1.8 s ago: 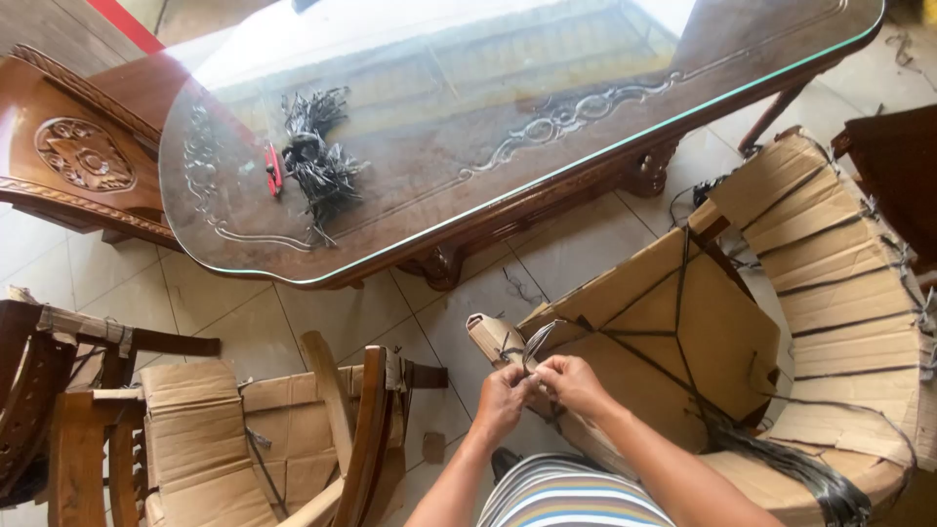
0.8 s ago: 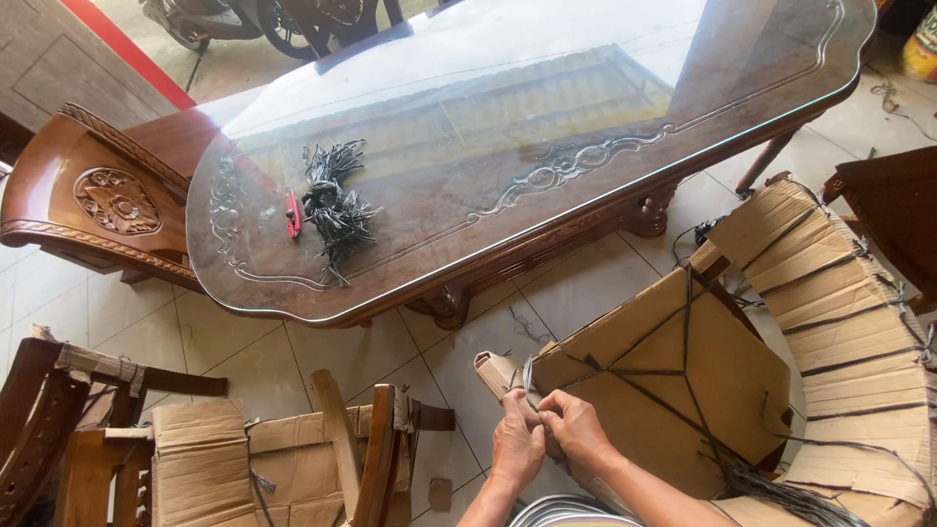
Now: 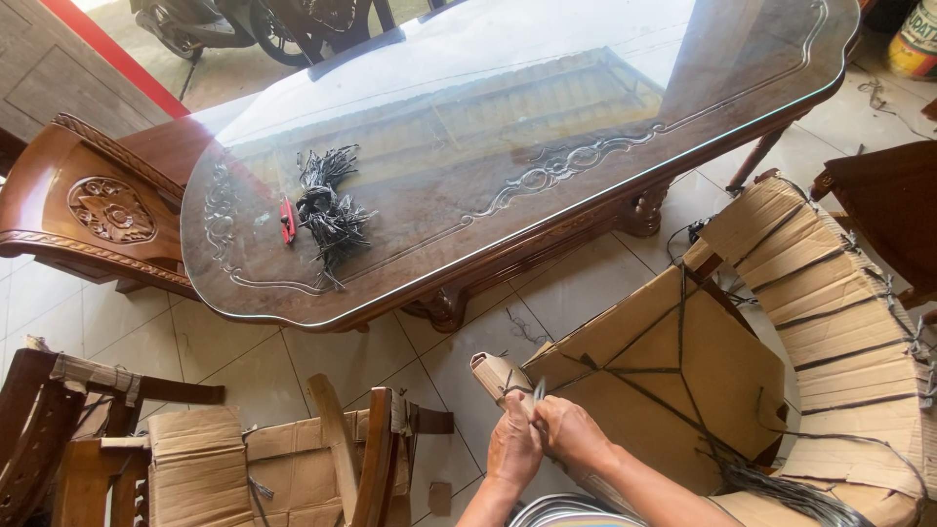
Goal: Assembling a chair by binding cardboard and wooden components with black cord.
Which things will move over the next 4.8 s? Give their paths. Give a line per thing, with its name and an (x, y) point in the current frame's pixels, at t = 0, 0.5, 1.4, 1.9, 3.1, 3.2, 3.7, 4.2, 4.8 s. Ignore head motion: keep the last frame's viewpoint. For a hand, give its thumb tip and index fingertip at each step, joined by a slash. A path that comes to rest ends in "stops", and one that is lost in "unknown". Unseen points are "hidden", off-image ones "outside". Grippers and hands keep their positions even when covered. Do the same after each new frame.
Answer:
black cord piece: (536, 398) (533, 424) (540, 424) (536, 424) (564, 436) stops
black cord piece: hidden hidden hidden hidden (837, 479) (849, 476) outside (734, 472) (761, 428)
left hand: (536, 421)/(520, 393) (535, 434)/(533, 431) (534, 440)/(527, 445) (515, 445)/(513, 454) outside outside outside (684, 380)/(707, 394) (752, 466)/(758, 483)
right hand: (537, 425)/(541, 426) (543, 422)/(540, 429) (548, 410)/(553, 421) (546, 410)/(551, 419) (850, 484)/(849, 489) (872, 483)/(866, 482) outside outside (823, 456)/(774, 424)

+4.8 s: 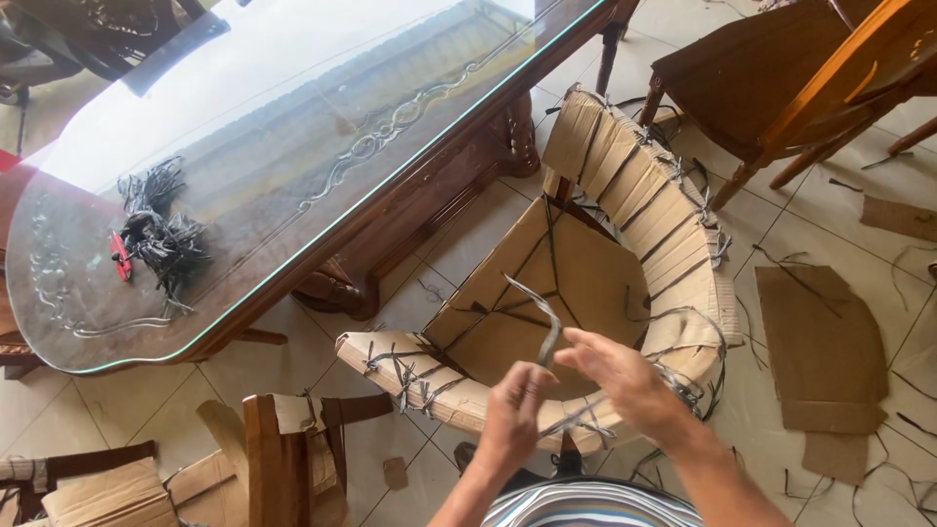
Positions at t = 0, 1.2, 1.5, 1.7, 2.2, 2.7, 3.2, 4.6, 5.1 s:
black cord piece: (548, 340) (509, 359) (509, 339) (501, 364) (484, 384) (482, 358) (463, 411) (454, 398) (442, 411)
left hand: (546, 375)/(556, 389) (459, 453)/(472, 464) (447, 473)/(456, 477) (462, 444)/(463, 444) (473, 425)/(478, 438) (422, 470)/(430, 490) (455, 430)/(451, 404) (452, 413)/(455, 411) (439, 402)/(448, 412)
right hand: (578, 351)/(567, 332) (532, 353)/(535, 360) (520, 334)/(522, 339) (509, 361)/(512, 364) (487, 383)/(489, 390) (497, 341)/(514, 350) (472, 395)/(482, 402) (466, 394)/(445, 375) (446, 414)/(449, 408)

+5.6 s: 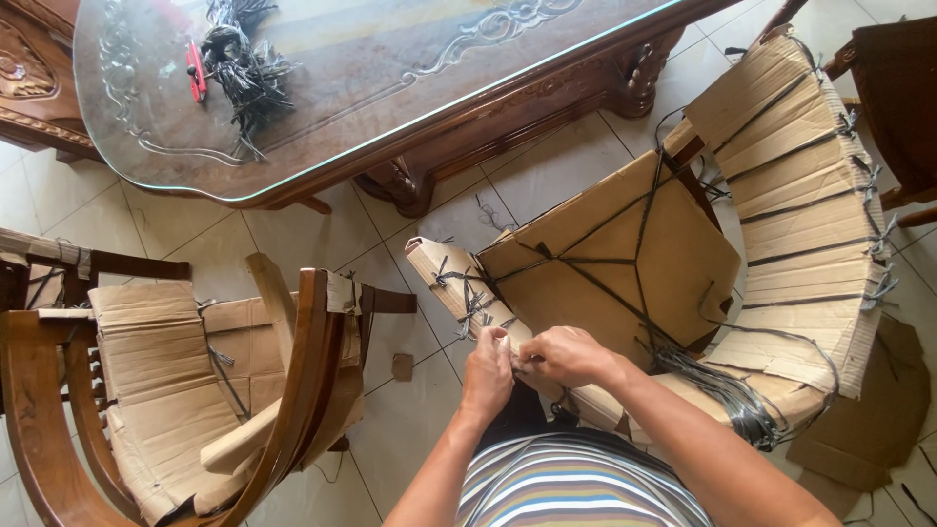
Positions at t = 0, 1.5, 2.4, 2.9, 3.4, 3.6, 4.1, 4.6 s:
black cord piece: (517, 359) (541, 353) (519, 349) (523, 345) (521, 352) (523, 343) (527, 359) (530, 359)
left hand: (505, 340)/(508, 334) (543, 366)/(538, 352) (519, 348)/(511, 335) (530, 364)/(510, 331) (519, 366)/(509, 332) (521, 362)/(514, 335) (526, 366)/(523, 354) (526, 365)/(524, 363)
right hand: (529, 369)/(530, 371) (557, 349)/(561, 356) (528, 359)/(535, 361) (532, 350)/(528, 348) (531, 357)/(531, 359) stops

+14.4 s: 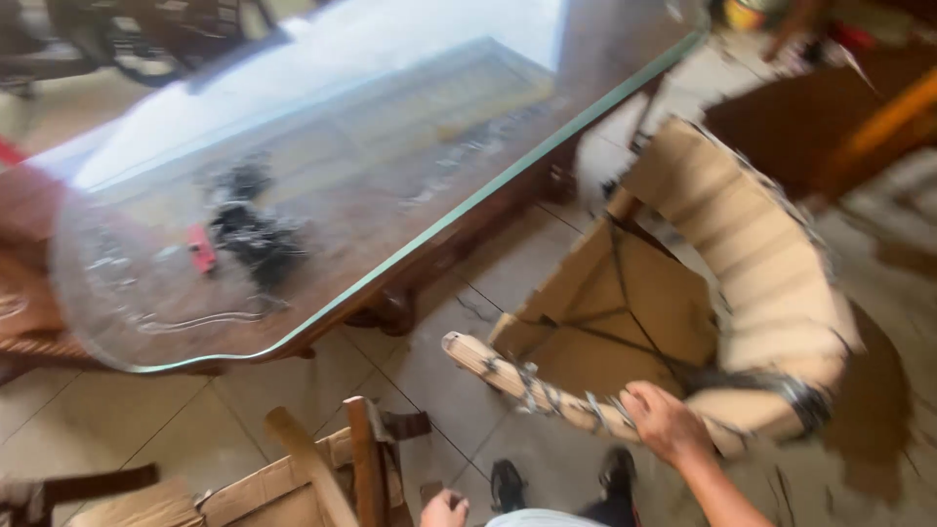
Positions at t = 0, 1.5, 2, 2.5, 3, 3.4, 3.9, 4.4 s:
black cord piece: hidden (677, 337) (666, 427) (681, 445) (713, 456) (711, 493) (679, 356) (613, 404)
left hand: (462, 506)/(460, 503) (654, 432)/(646, 414) (553, 393)/(577, 399) (547, 377)/(572, 387) (692, 442)/(694, 448) (667, 480)/(668, 496) (614, 506)/(627, 521) (578, 480)/(586, 488)
right hand: (630, 399)/(631, 393) (692, 396)/(697, 404) (762, 434)/(752, 447) (822, 493)/(813, 502) (757, 469)/(731, 419) (761, 492)/(755, 509) (715, 356)/(710, 361) (618, 399)/(614, 405)

